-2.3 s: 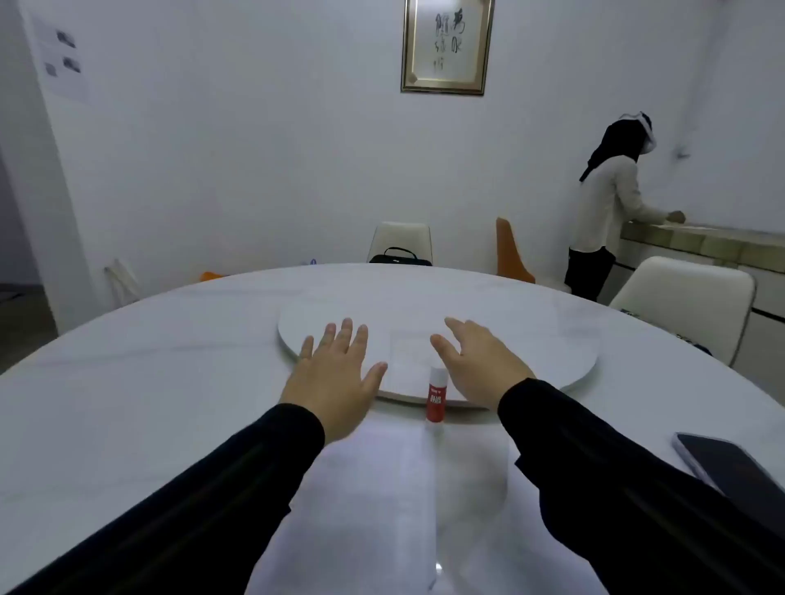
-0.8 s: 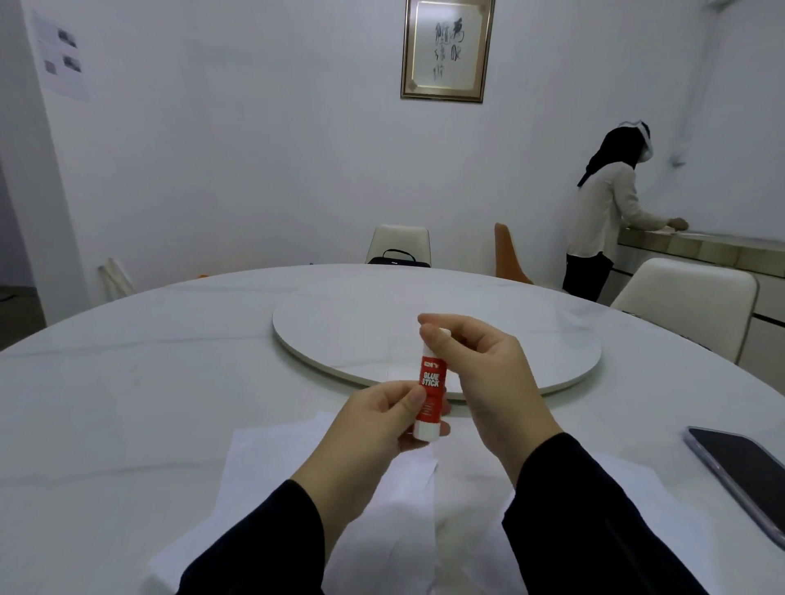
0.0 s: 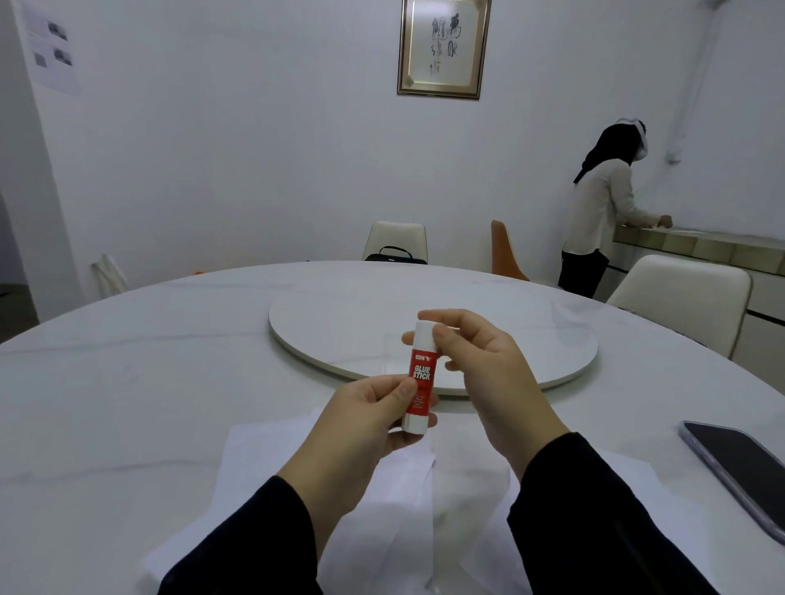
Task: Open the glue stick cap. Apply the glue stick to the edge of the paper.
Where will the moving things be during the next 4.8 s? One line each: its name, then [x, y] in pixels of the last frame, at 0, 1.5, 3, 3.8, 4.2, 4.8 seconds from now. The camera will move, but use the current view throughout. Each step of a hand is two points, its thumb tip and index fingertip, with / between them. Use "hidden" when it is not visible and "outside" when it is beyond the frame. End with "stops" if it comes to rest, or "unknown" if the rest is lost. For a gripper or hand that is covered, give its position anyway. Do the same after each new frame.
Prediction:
red and white glue stick: [421, 380] [390, 341] [389, 349] [387, 350] [386, 351] [399, 363]
left hand: [413, 375]/[432, 379] [388, 339]/[405, 341] [393, 338]/[413, 345] [390, 345]/[412, 352] [386, 345]/[409, 353] [412, 354]/[421, 363]
right hand: [431, 319]/[418, 316] [383, 373]/[409, 365] [393, 385]/[378, 416] [386, 382]/[406, 394] [417, 369]/[373, 413] [428, 355]/[402, 374]

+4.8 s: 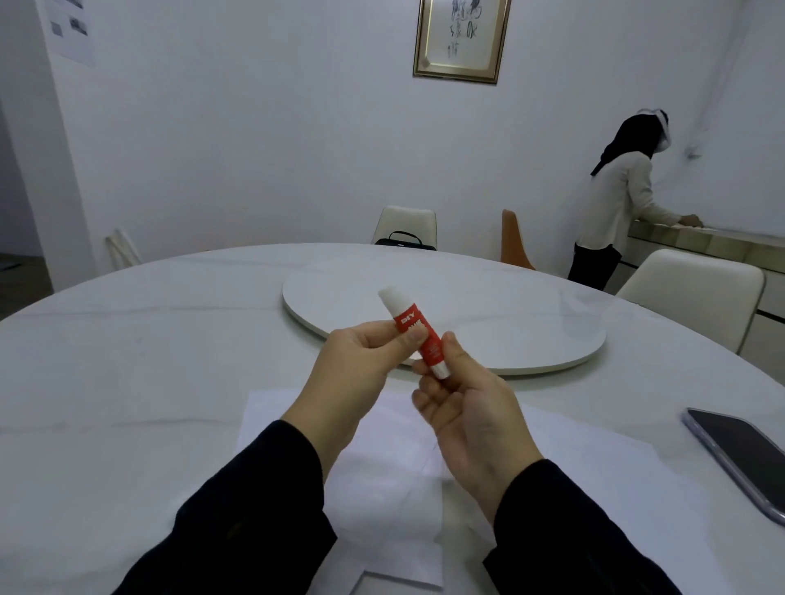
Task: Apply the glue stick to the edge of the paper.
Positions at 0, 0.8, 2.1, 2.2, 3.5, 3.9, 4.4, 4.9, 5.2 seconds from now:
red and white glue stick: [416, 334] [537, 312] [448, 430] [455, 442] [449, 391] [439, 411] [437, 488] [458, 548] [549, 369]
white paper sheet: [358, 466] [362, 409] [378, 460] [378, 460] [387, 492] [377, 503] [377, 503] [377, 503] [360, 477]
white paper sheet: hidden [376, 557] [376, 557] [376, 557] hidden hidden hidden hidden [387, 580]
left hand: [430, 324]/[437, 334] [331, 330]/[348, 345] [401, 445]/[408, 400] [399, 443]/[406, 398] [413, 452]/[412, 406] [409, 449]/[410, 404] [396, 450]/[405, 408] [390, 448]/[400, 407] [365, 411]/[340, 391]
right hand: [444, 327]/[419, 343] [557, 312]/[543, 318] [447, 413]/[441, 418] [455, 427]/[447, 432] [448, 387]/[441, 382] [440, 407]/[429, 409] [432, 484]/[415, 481] [465, 555]/[423, 537] [596, 339]/[554, 347]

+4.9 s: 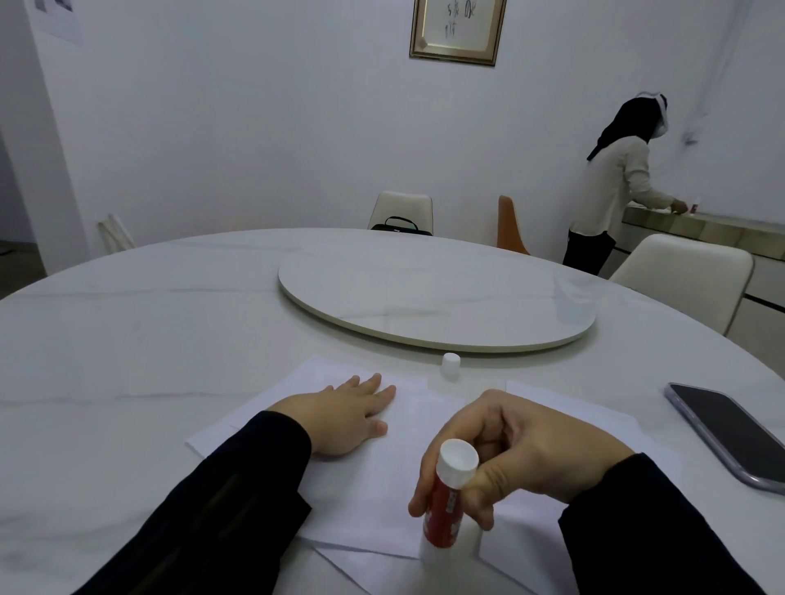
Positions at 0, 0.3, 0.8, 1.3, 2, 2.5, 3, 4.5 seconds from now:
red and white glue stick: [446, 501] [535, 337] [471, 366] [444, 394] [489, 365] [462, 367] [430, 396] [492, 343]
white paper sheet: [365, 459] [355, 441] [341, 432] [341, 433] [336, 427] [350, 463] [348, 468] [365, 443]
white paper sheet: hidden [381, 527] [390, 505] hidden hidden hidden hidden hidden
left hand: [384, 419]/[395, 382] [360, 385]/[336, 368] [418, 423]/[414, 375] [417, 427]/[412, 385] [373, 397]/[373, 374] [407, 427]/[411, 381] [393, 419]/[409, 385] [418, 459]/[455, 423]
right hand: [452, 506]/[413, 492] [578, 307]/[539, 316] [467, 353]/[464, 360] [443, 376]/[438, 387] [511, 326]/[486, 346] [461, 353]/[458, 357] [424, 393]/[422, 400] [472, 365]/[498, 340]

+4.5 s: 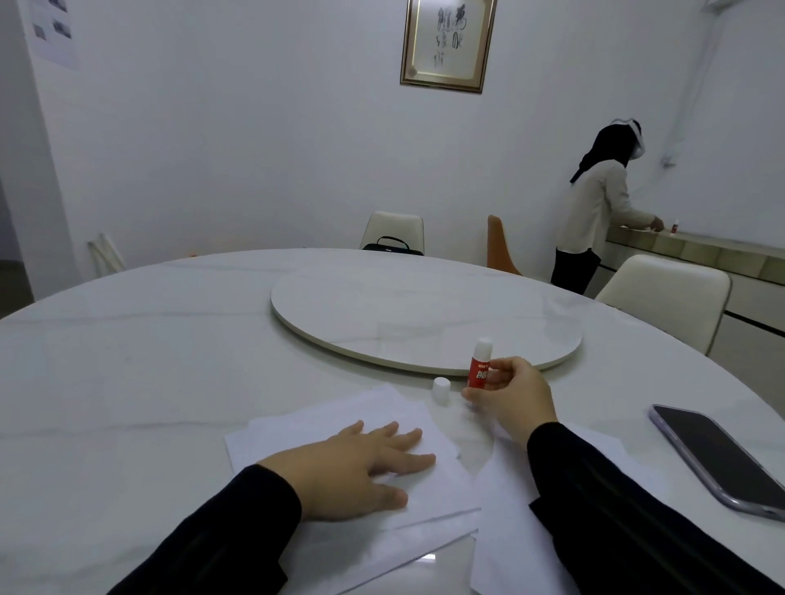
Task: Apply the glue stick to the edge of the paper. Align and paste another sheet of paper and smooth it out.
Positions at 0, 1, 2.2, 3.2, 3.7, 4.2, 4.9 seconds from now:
white paper sheet: [356, 472] [352, 471] [357, 513] hidden hidden hidden hidden
white paper sheet: [564, 503] [588, 517] [360, 428] [352, 456] [351, 459] [357, 469] [357, 469]
left hand: [408, 488]/[445, 450] [400, 485]/[450, 456] [268, 432]/[268, 435] [262, 457]/[245, 457] [263, 463]/[257, 442] [351, 442]/[356, 395] [321, 439]/[315, 396]
right hand: [461, 389]/[486, 365] [580, 522]/[579, 458] [443, 417]/[449, 439] [434, 443]/[449, 460] [433, 445]/[448, 459] [359, 450]/[381, 393] [400, 444]/[409, 406]

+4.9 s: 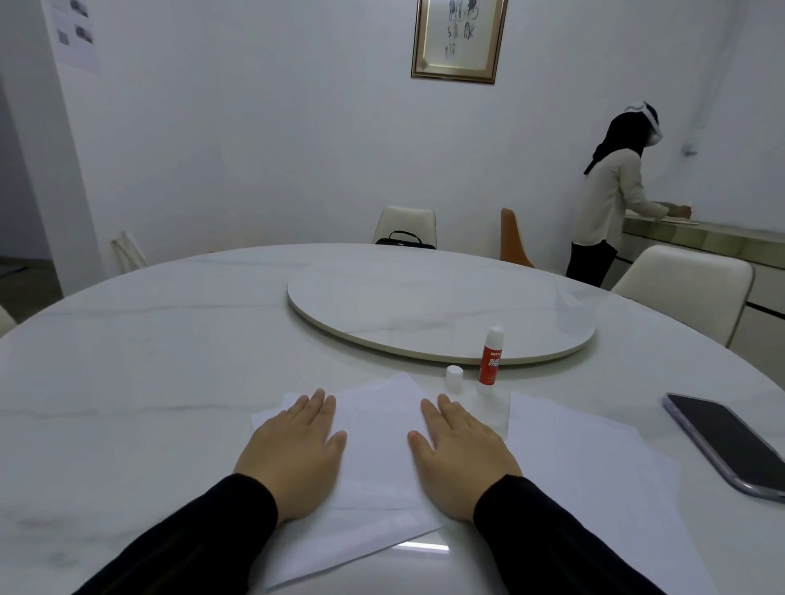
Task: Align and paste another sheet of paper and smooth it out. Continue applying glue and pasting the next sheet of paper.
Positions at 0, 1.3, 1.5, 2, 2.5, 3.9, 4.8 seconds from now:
red and white glue stick: [491, 361] [491, 361] [491, 361] [491, 361] [491, 361] [463, 334] [448, 394]
white paper sheet: [374, 449] [380, 441] [389, 438] [545, 291] [555, 321] [531, 344] [531, 344]
white paper sheet: [320, 500] [320, 500] [320, 500] [320, 500] [320, 500] [352, 445] [355, 451]
left hand: [340, 422]/[333, 382] [330, 420]/[312, 378] [314, 402]/[296, 373] [339, 412]/[327, 399] [350, 420]/[332, 387] [406, 412]/[407, 378] [406, 414]/[407, 378]
right hand: [414, 428]/[423, 392] [438, 399]/[440, 410] [446, 393]/[443, 409] [598, 314]/[581, 326] [574, 356]/[589, 358] [465, 341]/[458, 332] [439, 380]/[451, 391]

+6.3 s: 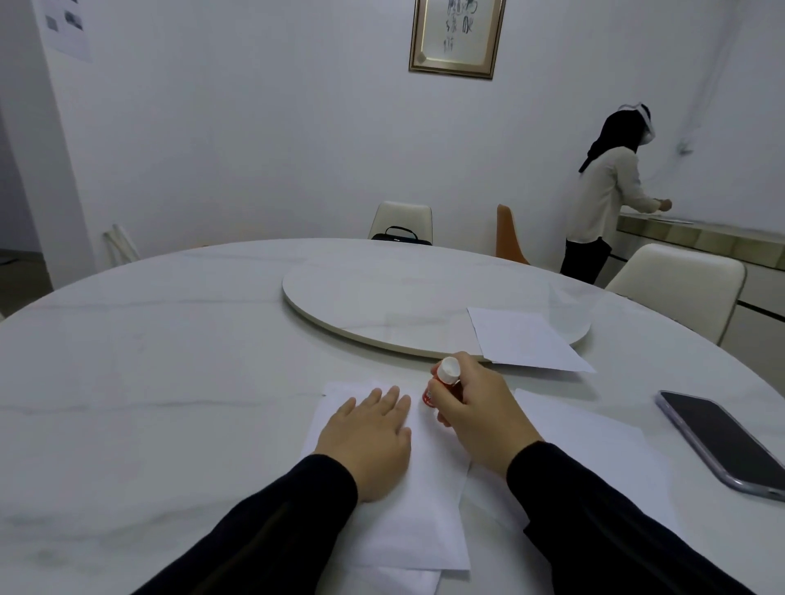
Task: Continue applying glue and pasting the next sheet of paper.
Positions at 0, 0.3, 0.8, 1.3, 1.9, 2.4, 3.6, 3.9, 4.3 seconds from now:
red and white glue stick: [440, 384] [450, 449] [533, 459] [525, 413] [462, 439] [530, 440] [445, 519] [503, 499] [524, 338]
white paper sheet: [392, 476] [388, 481] [367, 466] [345, 459] [349, 463] [344, 470] [368, 505] [371, 498] [390, 472]
white paper sheet: [399, 581] [399, 581] [399, 581] hidden hidden [311, 407] [280, 440] stops
left hand: [403, 420]/[408, 385] [403, 420]/[407, 385] [368, 404]/[349, 370] [427, 433]/[410, 396] [420, 438]/[430, 400] [384, 425]/[384, 395] [397, 432]/[408, 397] [402, 435]/[409, 397] [426, 453]/[470, 431]
right hand: [434, 379]/[439, 385] [445, 444]/[455, 455] [535, 441]/[532, 452] [519, 404]/[517, 404] [455, 437]/[462, 442] [543, 426]/[534, 433] [432, 537]/[427, 522] [492, 528]/[485, 503] [514, 353]/[534, 315]

